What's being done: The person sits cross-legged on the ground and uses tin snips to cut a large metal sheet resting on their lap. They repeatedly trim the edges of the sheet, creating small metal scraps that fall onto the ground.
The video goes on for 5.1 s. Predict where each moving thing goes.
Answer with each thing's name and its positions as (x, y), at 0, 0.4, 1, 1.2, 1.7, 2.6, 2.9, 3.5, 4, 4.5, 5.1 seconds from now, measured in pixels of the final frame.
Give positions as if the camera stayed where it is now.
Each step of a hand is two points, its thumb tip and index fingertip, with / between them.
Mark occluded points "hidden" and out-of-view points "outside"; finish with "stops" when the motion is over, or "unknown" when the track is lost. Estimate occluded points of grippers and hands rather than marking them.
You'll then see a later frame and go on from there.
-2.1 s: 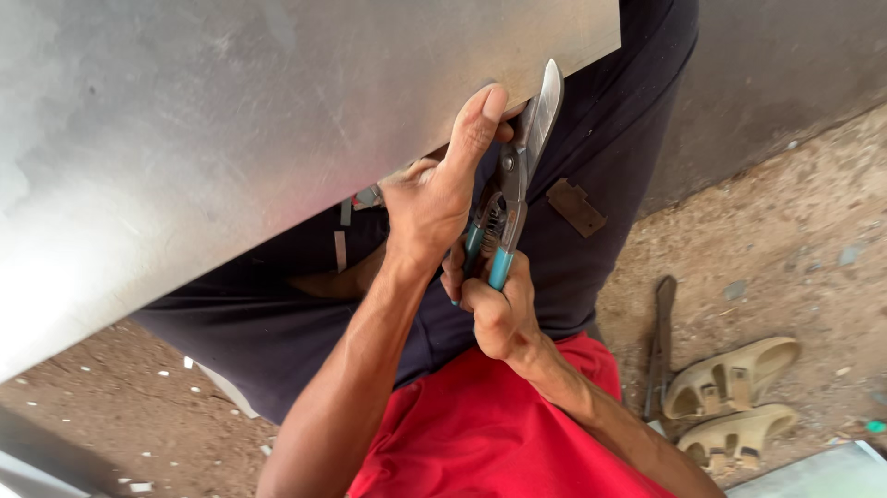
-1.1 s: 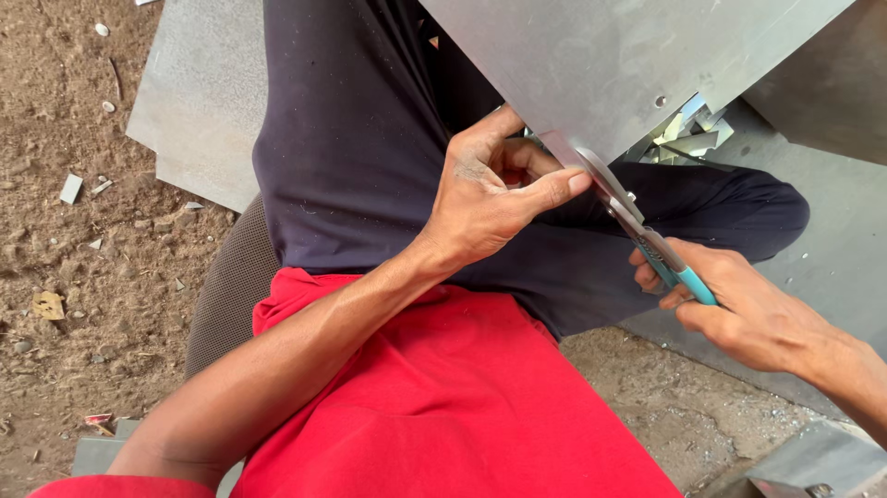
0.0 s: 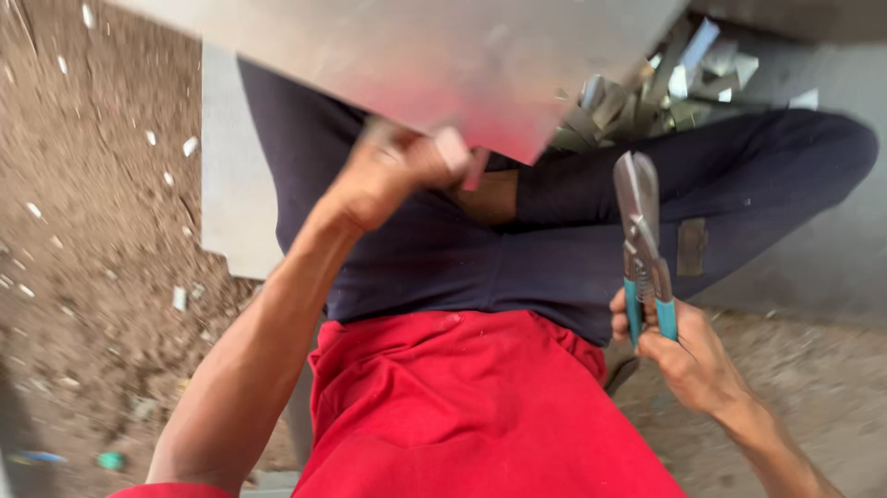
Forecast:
large metal sheet: (443, 55) (508, 52) (503, 61) (483, 59) (508, 56) (524, 46) (530, 46) (491, 42) (500, 37) (462, 9) (464, 39)
tin snips with teal handles: (643, 249) (647, 235) (642, 230) (659, 271) (653, 237) (666, 212) (688, 243) (686, 218) (656, 210) (641, 266) (600, 207)
short narrow metal strip: (474, 169) (675, 177) (684, 178) (661, 178) hidden hidden hidden hidden hidden hidden hidden
left hand: (474, 154)/(476, 157) (679, 145)/(665, 132) (678, 176)/(665, 149) (641, 194)/(643, 180) (632, 134)/(632, 143) (696, 144)/(688, 127) (683, 130)/(684, 130) (663, 128)/(652, 117) (675, 130)/(657, 119) (635, 181)/(616, 166) (477, 93)/(488, 85)
right hand: (651, 340)/(623, 309) (596, 317)/(581, 278) (600, 310)/(582, 292) (634, 344)/(609, 309) (654, 325)/(631, 290) (613, 290)/(599, 265) (686, 332)/(660, 297) (655, 316)/(623, 269) (616, 276)/(607, 258) (612, 347)/(603, 334) (618, 306)/(587, 275)

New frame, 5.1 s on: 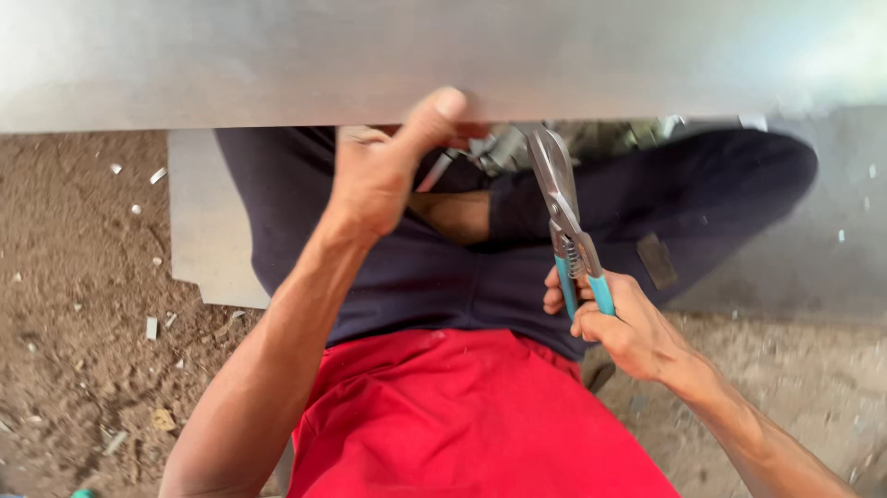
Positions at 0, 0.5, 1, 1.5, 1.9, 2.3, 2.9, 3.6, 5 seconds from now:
large metal sheet: (430, 62) (397, 68) (390, 61) (369, 50) (403, 38) (292, 42) (141, 113) (187, 80) (273, 95)
tin snips with teal handles: (567, 224) (566, 187) (558, 190) (592, 195) (583, 186) (584, 238) (425, 176) (466, 190) (592, 342)
small rusty notched marking gauge: (656, 261) (656, 261) (656, 261) (656, 261) (656, 261) (656, 261) (656, 261) (656, 261) (689, 256)
left hand: (443, 116)/(454, 107) (435, 96)/(449, 88) (590, 107)/(585, 89) (593, 85)/(576, 83) (400, 137)/(386, 85) (56, 190)/(59, 172) (196, 154)/(226, 147) (346, 106)/(364, 95) (550, 202)/(512, 148)
right hand: (586, 321)/(557, 290) (604, 261)/(593, 254) (506, 283)/(501, 268) (613, 271)/(615, 261) (563, 281)/(557, 275) (551, 294)/(543, 286) (455, 255)/(428, 230) (429, 283)/(412, 249) (678, 246)/(686, 235)

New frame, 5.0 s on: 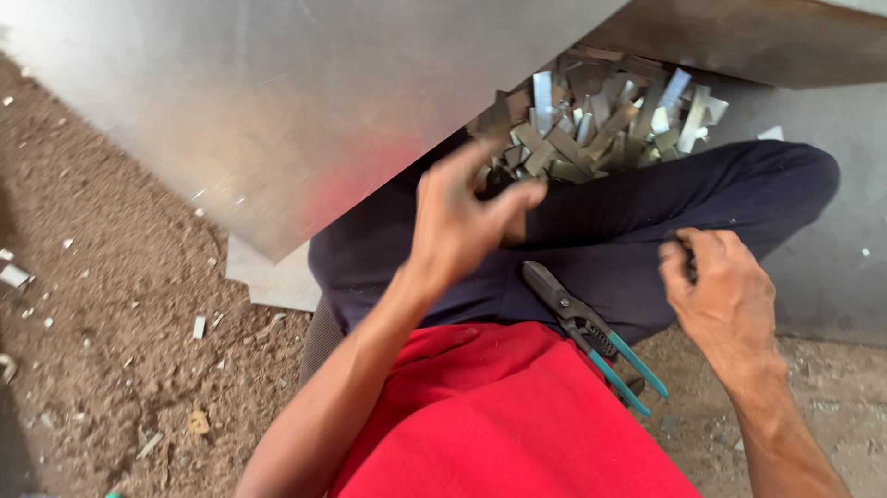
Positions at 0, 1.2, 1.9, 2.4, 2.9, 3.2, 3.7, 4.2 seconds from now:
large metal sheet: (298, 90) (535, 44) (528, 47) (524, 46) (523, 56) (503, 54) (540, 37) (623, 90)
tin snips with teal handles: (589, 332) (589, 332) (589, 332) (589, 332) (589, 332) (589, 332) (589, 332) (680, 354)
small rusty notched marking gauge: (687, 260) (653, 240) (678, 189) (692, 171) (687, 192) (711, 164) (637, 260) (637, 260)
left hand: (540, 192)/(507, 145) (648, 182)/(634, 192) (646, 186)/(635, 199) (636, 188)/(625, 226) (635, 190)/(623, 195) (615, 202)/(612, 194) (572, 149)/(557, 164) (741, 218)/(716, 223)
right hand: (671, 245)/(681, 236) (736, 219)/(724, 207) (742, 196)/(734, 187) (748, 212)/(748, 189) (735, 199)/(726, 190) (770, 185)/(747, 173) (656, 389)/(690, 347) (666, 401)/(646, 384)

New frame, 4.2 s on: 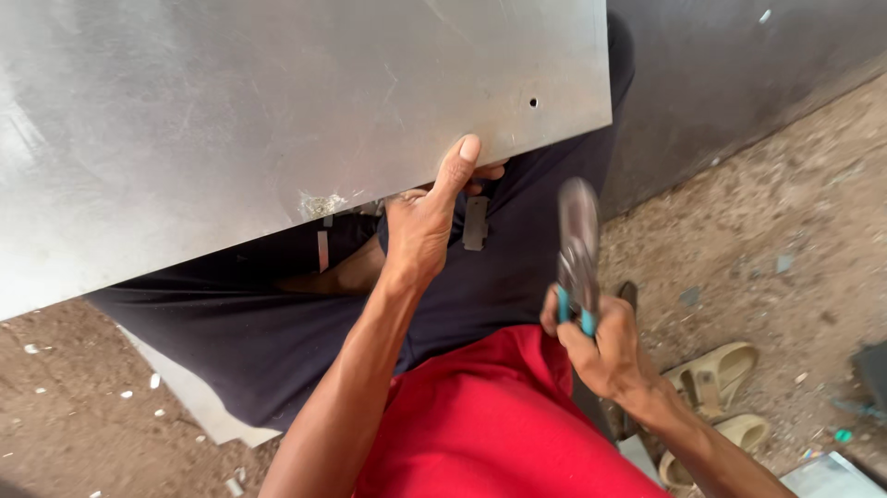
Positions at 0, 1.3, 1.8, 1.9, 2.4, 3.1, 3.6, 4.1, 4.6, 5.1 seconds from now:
large metal sheet: (284, 111) (97, 259) (22, 280) (20, 285) (35, 266) (61, 227) outside outside outside (106, 206)
tin snips with teal handles: (578, 263) (409, 306) (207, 335) (204, 334) (181, 339) (196, 300) (265, 281) (141, 320) (162, 271) (391, 267)
longer rectangular metal strip: hidden hidden hidden hidden hidden (205, 305) (102, 330) outside stops
left hand: (466, 150)/(477, 152) (39, 336)/(78, 327) (108, 362)/(123, 348) (106, 363)/(120, 350) (133, 351)/(154, 355) (166, 347)/(164, 342) (104, 362)/(139, 355) (32, 433)/(31, 395) (9, 391)/(63, 387) (284, 217)/(304, 213)
right hand: (575, 328)/(557, 318) (485, 333)/(468, 321) (316, 347)/(294, 319) (313, 342)/(294, 317) (288, 334)/(286, 326) (308, 302)/(317, 295) (368, 270)/(345, 259) (257, 283)/(243, 277) (262, 224)/(266, 211) (414, 360)/(384, 315)

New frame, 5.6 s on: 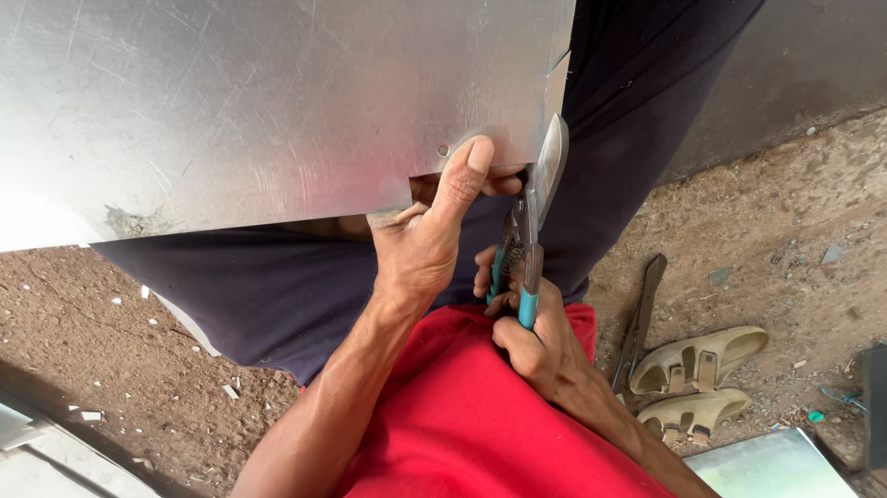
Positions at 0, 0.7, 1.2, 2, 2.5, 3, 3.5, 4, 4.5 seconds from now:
large metal sheet: (284, 111) (203, 155) (148, 169) (25, 83) outside outside (298, 40) (91, 4) (185, 43)
tin snips with teal handles: (529, 228) (484, 223) (379, 205) (469, 329) stops
small rusty notched marking gauge: (408, 222) (408, 222) (408, 222) (408, 222) (408, 222) (408, 222) (408, 222) (408, 222) (586, 162)
left hand: (481, 155)/(492, 143) (341, 219)/(350, 212) (189, 252)/(200, 238) (52, 242)/(77, 212) (206, 363)/(201, 325) outside (330, 304)/(342, 328) (221, 198)/(274, 243) (401, 129)/(481, 52)
right hand: (510, 330)/(484, 270) (472, 277)/(480, 264) (430, 255)/(421, 241) (502, 295)/(509, 266) (310, 317)/(308, 313) (543, 256)/(547, 266) (671, 272)/(673, 268) (605, 202)/(605, 182) (554, 189)/(564, 175)

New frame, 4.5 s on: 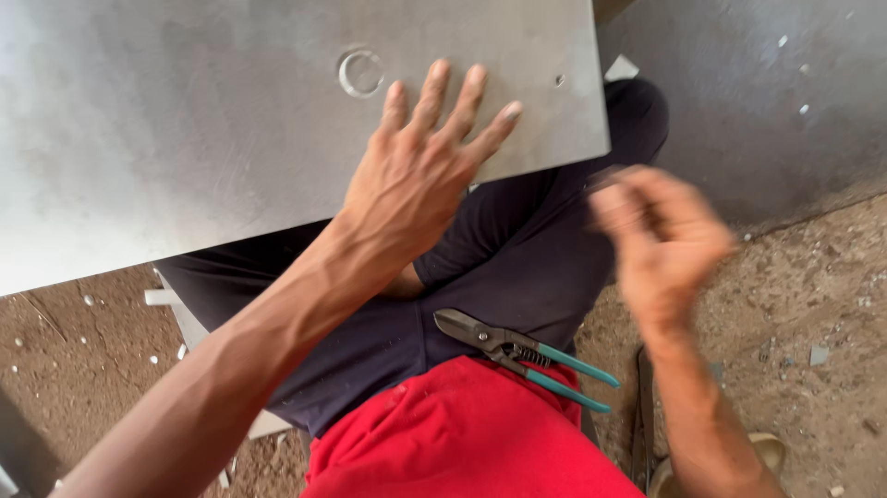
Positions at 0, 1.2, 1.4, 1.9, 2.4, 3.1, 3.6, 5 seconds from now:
large metal sheet: (291, 111) (314, 147) (311, 153) (318, 148) (237, 274) (106, 336) (164, 297) (307, 194)
tin snips with teal handles: (517, 353) (517, 353) (517, 353) (517, 353) (557, 362) (286, 315) (373, 261) (481, 216)
small rusty notched marking gauge: (604, 180) (492, 205) (557, 192) (577, 214) (612, 214) stops
left hand: (445, 171)/(508, 103) (440, 188)/(494, 119) (435, 195)/(489, 121) (514, 240)/(516, 190) (248, 316)/(249, 307) (205, 359)/(219, 335) (206, 328)/(223, 301) (436, 207)/(444, 203)
right hand: (579, 203)/(587, 192) (508, 192)/(519, 175) (497, 196)/(504, 196) (597, 286)/(604, 244) (589, 368)/(582, 352) (389, 330)/(378, 300) (482, 281)/(476, 272) (490, 302)/(483, 282)

